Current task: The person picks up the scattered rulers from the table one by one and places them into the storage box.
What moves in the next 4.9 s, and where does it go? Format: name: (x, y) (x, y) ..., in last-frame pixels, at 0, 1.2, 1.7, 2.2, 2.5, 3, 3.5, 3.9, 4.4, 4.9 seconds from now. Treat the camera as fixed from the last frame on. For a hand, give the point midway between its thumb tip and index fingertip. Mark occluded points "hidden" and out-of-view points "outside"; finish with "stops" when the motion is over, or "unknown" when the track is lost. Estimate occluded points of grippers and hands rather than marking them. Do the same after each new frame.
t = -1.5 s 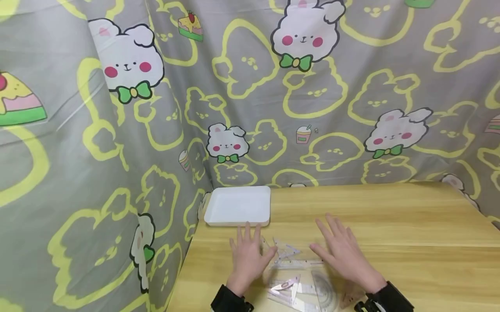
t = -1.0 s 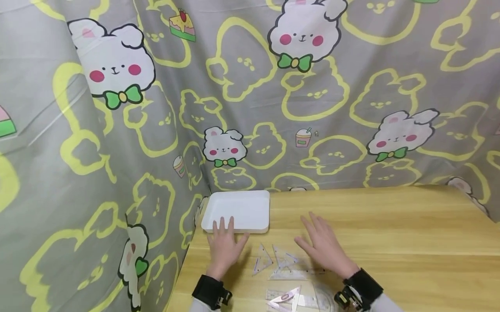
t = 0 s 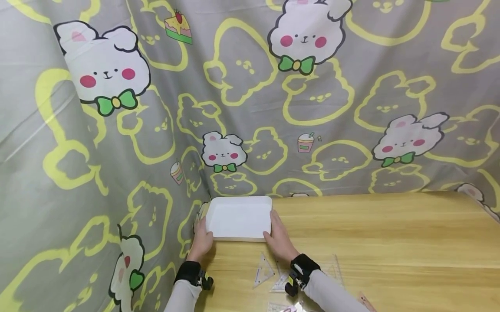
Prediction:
white plastic storage tray: (239, 218) (254, 218) (269, 219) (281, 219) (287, 219) (297, 220) (305, 219) stops
left hand: (211, 224) (225, 227) (239, 227) (250, 227) (257, 227) (267, 227) (273, 226) (274, 224) (311, 242) (342, 271)
right hand: (273, 221) (293, 223) (310, 224) (322, 225) (330, 226) (341, 226) (348, 226) (351, 226) (354, 245) (347, 266)

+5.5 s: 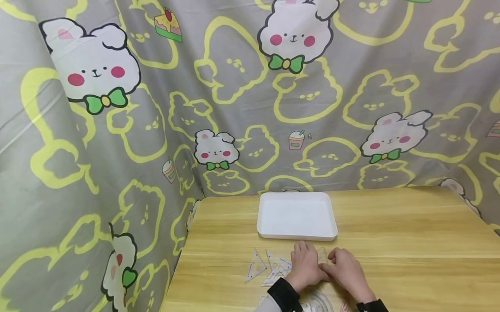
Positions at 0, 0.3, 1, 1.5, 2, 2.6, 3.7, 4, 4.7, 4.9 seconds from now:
clear narrow triangle ruler: (323, 262) (324, 263) (323, 257) (324, 240) (320, 224) (322, 223) (323, 223) stops
left hand: (330, 267) (328, 259) (324, 245) (321, 225) (320, 215) (323, 217) (323, 218) (321, 219) (332, 242) (340, 260)
right hand: (331, 264) (330, 259) (335, 245) (332, 226) (328, 213) (331, 214) (335, 218) (334, 215) (343, 237) (345, 252)

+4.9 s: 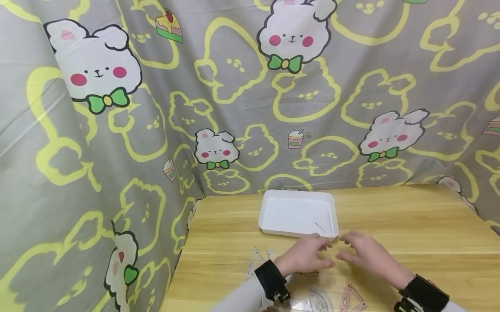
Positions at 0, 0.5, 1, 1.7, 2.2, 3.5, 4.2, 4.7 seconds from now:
pink triangle ruler: (352, 299) (352, 299) (349, 303) (352, 295) (341, 266) (311, 222) (313, 225) (314, 225)
left hand: (339, 256) (343, 292) (348, 306) (357, 308) (348, 276) (308, 207) (312, 212) (313, 218)
right hand: (344, 249) (345, 288) (359, 305) (362, 297) (347, 266) (322, 223) (324, 224) (327, 226)

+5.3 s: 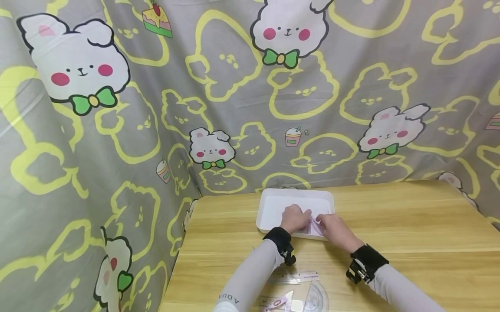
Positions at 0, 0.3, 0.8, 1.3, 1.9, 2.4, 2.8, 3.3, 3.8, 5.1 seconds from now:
pale blue triangle ruler: (276, 273) (276, 273) (276, 273) (276, 273) (276, 273) (275, 272) (275, 271) (277, 265) (286, 247) (300, 218)
left hand: (311, 217) (313, 218) (306, 215) (303, 223) (294, 260) (282, 276) (281, 276) (280, 266) (286, 236) (301, 213)
right hand: (326, 225) (326, 225) (334, 219) (313, 240) (296, 268) (289, 279) (289, 279) (291, 271) (298, 246) (311, 212)

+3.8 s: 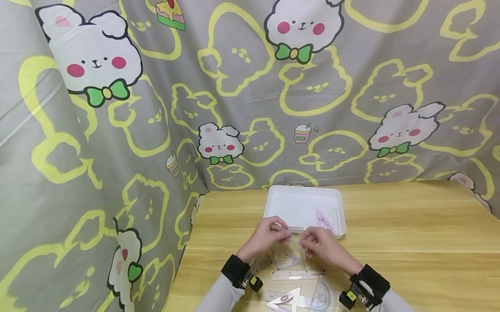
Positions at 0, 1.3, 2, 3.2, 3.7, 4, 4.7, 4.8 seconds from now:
pale blue triangle ruler: (296, 244) (309, 216) stops
left hand: (295, 233) (310, 210) (309, 216) (307, 216) (305, 213) (302, 224) (289, 261) (288, 261)
right hand: (306, 243) (319, 210) (319, 216) (320, 213) (310, 213) (302, 220) (293, 260) (292, 262)

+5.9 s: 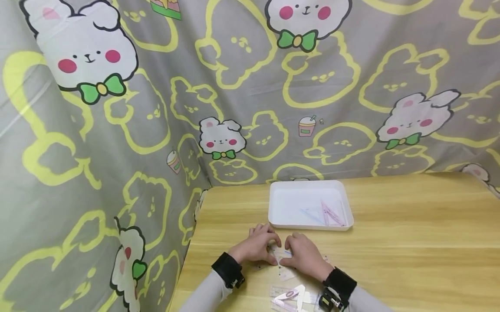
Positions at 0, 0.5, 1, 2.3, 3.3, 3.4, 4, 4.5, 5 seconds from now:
clear triangle ruler with dark dots: (282, 255) (286, 253) (289, 254) (296, 215) (300, 216) (300, 216) (304, 215) stops
left hand: (284, 258) (290, 261) (293, 255) (294, 202) (298, 213) (298, 213) (303, 216) (303, 217) (292, 214)
right hand: (289, 259) (292, 258) (295, 256) (307, 214) (313, 216) (313, 216) (320, 218) (317, 217) (315, 222)

